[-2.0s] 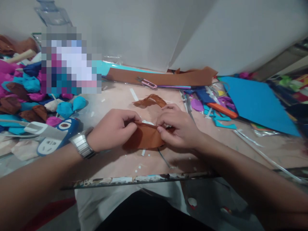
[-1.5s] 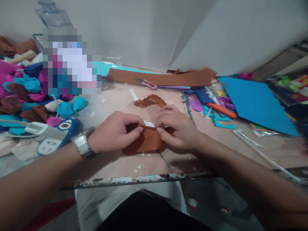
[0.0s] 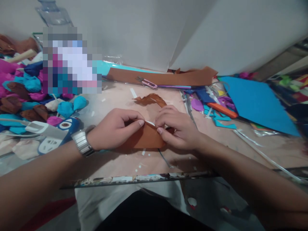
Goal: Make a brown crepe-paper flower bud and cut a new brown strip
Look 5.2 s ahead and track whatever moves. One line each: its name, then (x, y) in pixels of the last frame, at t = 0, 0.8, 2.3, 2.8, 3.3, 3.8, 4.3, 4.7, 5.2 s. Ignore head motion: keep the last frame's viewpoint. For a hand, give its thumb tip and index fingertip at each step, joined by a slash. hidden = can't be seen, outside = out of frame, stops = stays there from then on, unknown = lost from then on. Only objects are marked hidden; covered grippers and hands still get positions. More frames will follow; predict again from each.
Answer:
brown crepe-paper strip: (147, 137) (146, 141) (143, 147) (142, 147) (146, 143) (147, 142) stops
left hand: (145, 122)/(145, 129) (146, 126)/(143, 133) (149, 134)/(147, 141) (150, 132)/(146, 139) (148, 131)/(145, 136) stops
right hand: (159, 129)/(159, 133) (158, 131)/(158, 135) (151, 132)/(150, 133) (151, 132)/(150, 133) (151, 129)/(151, 131) (153, 129)/(154, 133) stops

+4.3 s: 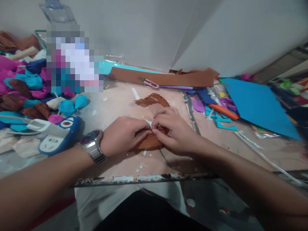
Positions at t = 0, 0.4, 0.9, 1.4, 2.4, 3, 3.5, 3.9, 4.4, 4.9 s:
left hand: (150, 131)/(145, 134) (149, 131)/(147, 134) (150, 132)/(147, 134) (151, 131)/(149, 136) (152, 129)/(148, 137) (141, 126)/(145, 129) (145, 128)/(144, 126) (144, 128)/(143, 128) stops

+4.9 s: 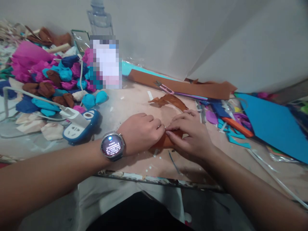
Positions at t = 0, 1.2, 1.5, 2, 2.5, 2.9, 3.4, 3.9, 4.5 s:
left hand: (158, 131)/(155, 132) (161, 135)/(160, 135) (164, 137)/(159, 138) (165, 135)/(159, 138) (167, 134)/(159, 136) (163, 133)/(157, 134) (164, 130)/(158, 133) (166, 131)/(162, 133) (166, 130)/(163, 133)

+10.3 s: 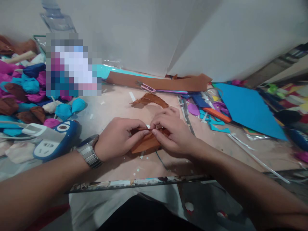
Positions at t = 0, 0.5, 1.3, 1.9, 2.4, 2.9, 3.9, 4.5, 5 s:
brown crepe-paper strip: (148, 142) (149, 139) (148, 135) (147, 142) stops
left hand: (149, 131)/(149, 134) (151, 137)/(150, 134) (151, 140)/(148, 129) (149, 128)/(147, 130) (149, 130)/(149, 133) (148, 126)/(147, 134) (142, 127)/(140, 133) (148, 130)/(147, 133) (145, 131)/(148, 134)

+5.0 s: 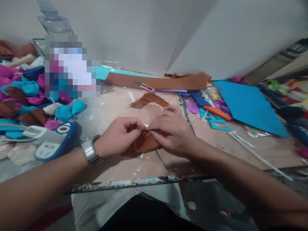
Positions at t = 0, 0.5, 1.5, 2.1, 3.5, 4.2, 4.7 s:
right hand: (151, 130)/(147, 132) (150, 130)/(147, 130) (152, 128)/(152, 130) (152, 129)/(152, 132) (153, 129)/(154, 131) (150, 129)/(149, 130) (152, 130)/(149, 130)

